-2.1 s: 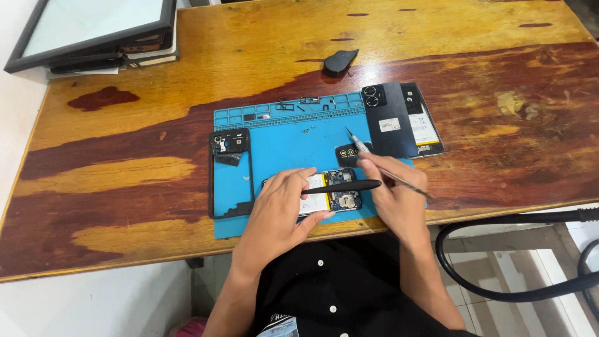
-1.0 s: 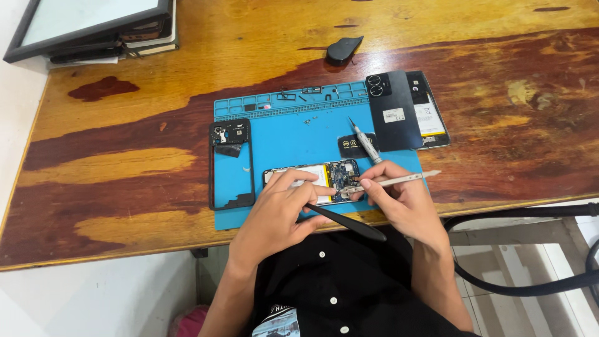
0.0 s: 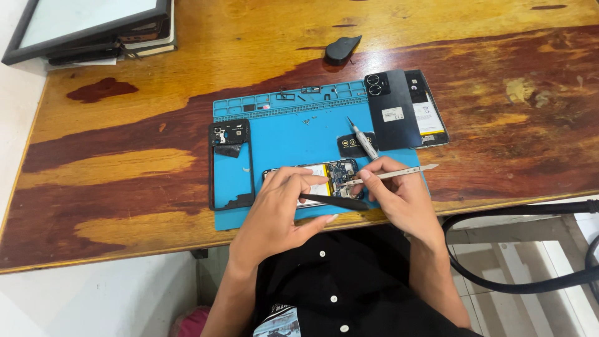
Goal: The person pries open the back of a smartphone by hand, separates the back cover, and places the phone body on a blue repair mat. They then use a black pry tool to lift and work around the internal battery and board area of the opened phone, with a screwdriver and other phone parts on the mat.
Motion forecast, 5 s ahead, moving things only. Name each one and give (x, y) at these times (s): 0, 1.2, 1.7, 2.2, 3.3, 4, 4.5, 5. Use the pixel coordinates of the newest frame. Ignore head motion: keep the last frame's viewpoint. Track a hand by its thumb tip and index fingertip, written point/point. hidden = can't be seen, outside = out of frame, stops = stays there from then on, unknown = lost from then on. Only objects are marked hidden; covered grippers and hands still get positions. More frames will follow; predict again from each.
black long-handled brush: (329, 199) (350, 212) (348, 214) (348, 216) (347, 208) (307, 177) (310, 175) (315, 177)
left hand: (332, 220)/(317, 184) (339, 228)/(335, 177) (339, 227)/(335, 180) (337, 228)/(335, 181) (338, 227)/(332, 182) (337, 228)/(311, 167) (338, 225)/(320, 168) (339, 226)/(320, 169)
right hand: (363, 173)/(359, 179) (370, 175)/(366, 178) (386, 176)/(372, 169) (383, 168)/(378, 165) (379, 164)/(377, 160) (373, 163)/(373, 155) (377, 160)/(380, 161) (379, 164)/(381, 166)

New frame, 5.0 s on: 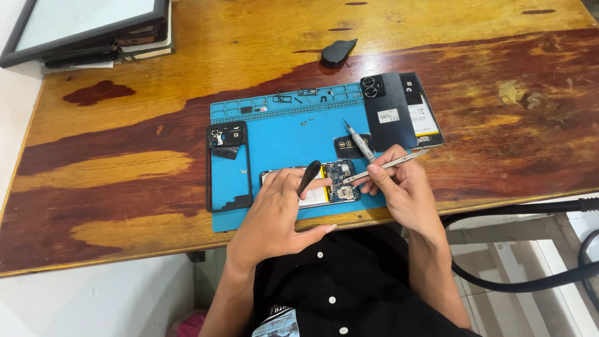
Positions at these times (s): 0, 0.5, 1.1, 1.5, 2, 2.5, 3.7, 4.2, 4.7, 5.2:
black long-handled brush: (307, 179) (313, 184) (321, 186) (319, 187) (318, 183) (327, 183) (336, 193) (344, 198) (402, 177) (390, 185)
flat metal pry tool: (382, 167) (386, 168) (383, 179) (374, 169) (370, 191) (372, 192) (384, 175) (425, 179) (473, 183) (455, 191)
left hand: (332, 228)/(312, 171) (331, 232)/(308, 183) (329, 234)/(305, 194) (331, 233)/(309, 188) (329, 227)/(305, 181) (326, 222)/(309, 185) (331, 216)/(312, 192) (331, 221)/(324, 178) (332, 220)/(326, 186) (329, 212)/(324, 186)
right hand: (372, 166)/(374, 168) (373, 165)/(375, 170) (383, 193)/(370, 161) (377, 179)/(376, 158) (364, 190)/(368, 190) (362, 192)/(366, 189) (378, 180)/(381, 174) (359, 203)/(360, 191) (439, 178)/(439, 173) (416, 190)/(427, 194)

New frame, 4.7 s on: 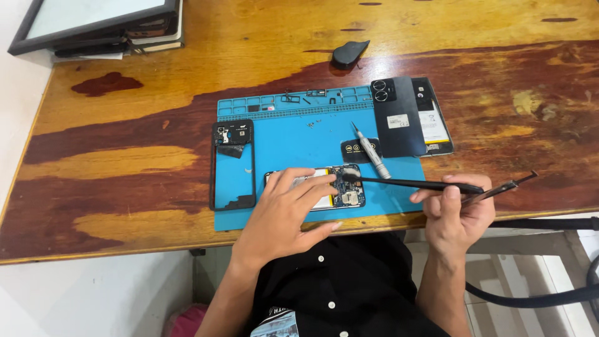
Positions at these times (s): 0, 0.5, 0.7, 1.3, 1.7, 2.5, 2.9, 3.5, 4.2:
black long-handled brush: (412, 183) (399, 191) (389, 194) (390, 200) (388, 197) (390, 204) (397, 200) (400, 199) (392, 210)
flat metal pry tool: (489, 194) (468, 201) (456, 197) (427, 195) (422, 195) (435, 196) (442, 196) (445, 190) (431, 210)
left hand: (336, 226)/(331, 189) (333, 218)/(329, 190) (332, 219)/(329, 192) (334, 225)/(328, 198) (334, 224)/(325, 200) (334, 226)/(325, 200) (334, 226)/(326, 199) (341, 229)/(331, 197) (337, 225)/(326, 199)
right hand: (451, 186)/(452, 181) (427, 198)/(438, 203) (419, 199)/(430, 203) (407, 194)/(406, 209) (407, 194)/(399, 206) (413, 196)/(404, 211) (418, 191)/(406, 205) (428, 186)/(414, 199) (413, 204)/(404, 215)

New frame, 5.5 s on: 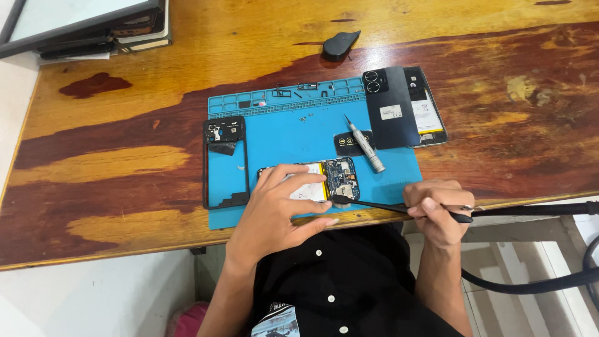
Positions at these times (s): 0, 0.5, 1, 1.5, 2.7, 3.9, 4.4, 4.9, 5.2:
black long-handled brush: (401, 209) (405, 201) (395, 201) (395, 210) (382, 198) (395, 194) (392, 199) (401, 203) (400, 203)
flat metal pry tool: (454, 208) (466, 195) (445, 206) (438, 226) (415, 220) (446, 207) (455, 209) (464, 210) (462, 209)
right hand: (429, 201)/(416, 214) (439, 192)/(421, 204) (420, 196)/(407, 203) (407, 213)/(411, 217) (400, 190)/(404, 212) (416, 186)/(409, 202) (414, 190)/(412, 209) (424, 189)/(416, 206) (422, 188)/(416, 204)

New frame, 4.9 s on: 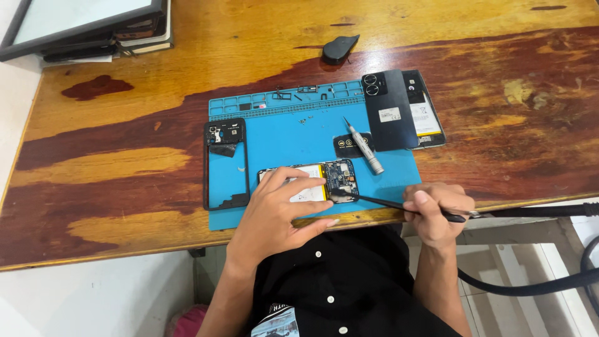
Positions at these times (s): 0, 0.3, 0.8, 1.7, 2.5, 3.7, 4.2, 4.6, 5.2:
black long-handled brush: (397, 206) (396, 206) (390, 208) (401, 188) (388, 200) (381, 188) (389, 189) (391, 189) (384, 194)
flat metal pry tool: (459, 213) (457, 212) (436, 219) (466, 199) (437, 221) hidden (446, 202) (452, 205) (443, 215)
right hand: (419, 192)/(412, 208) (417, 191)/(412, 206) (406, 196)/(408, 214) (431, 181)/(424, 201) (399, 196)/(405, 213) (399, 188)/(400, 201) (410, 183)/(406, 198) (410, 185)/(409, 202) (400, 192)/(404, 207)

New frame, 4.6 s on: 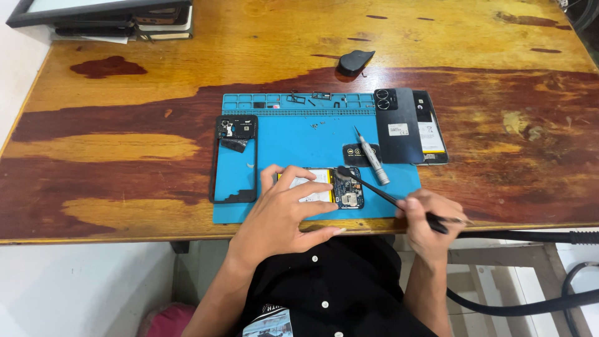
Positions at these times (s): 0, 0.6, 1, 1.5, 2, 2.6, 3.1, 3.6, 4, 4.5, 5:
black long-handled brush: (392, 200) (386, 204) (384, 203) (399, 199) (396, 213) (390, 212) (396, 219) (393, 220) (392, 222) (396, 203) (392, 201)
flat metal pry tool: (446, 219) (437, 228) (431, 222) (459, 217) (461, 235) (433, 227) (462, 242) (456, 236) (448, 241) (455, 223) (439, 218)
left hand: (337, 237)/(332, 210) (339, 237)/(332, 211) (338, 237)/(332, 211) (344, 238)/(329, 183) (344, 235)/(319, 161) (214, 244)/(267, 184) (234, 233)/(278, 192) (314, 212)/(304, 201) (317, 215)/(307, 202) (324, 215)/(311, 199) (343, 234)/(332, 181)
right hand: (410, 198)/(407, 214) (400, 204)/(402, 218) (401, 202)/(399, 217) (423, 194)/(414, 209) (419, 208)/(409, 220) (402, 209)/(412, 228) (413, 216)/(419, 233) (412, 214)/(413, 231) (412, 211)/(412, 230) (416, 197)/(413, 218) (409, 192)/(406, 216)

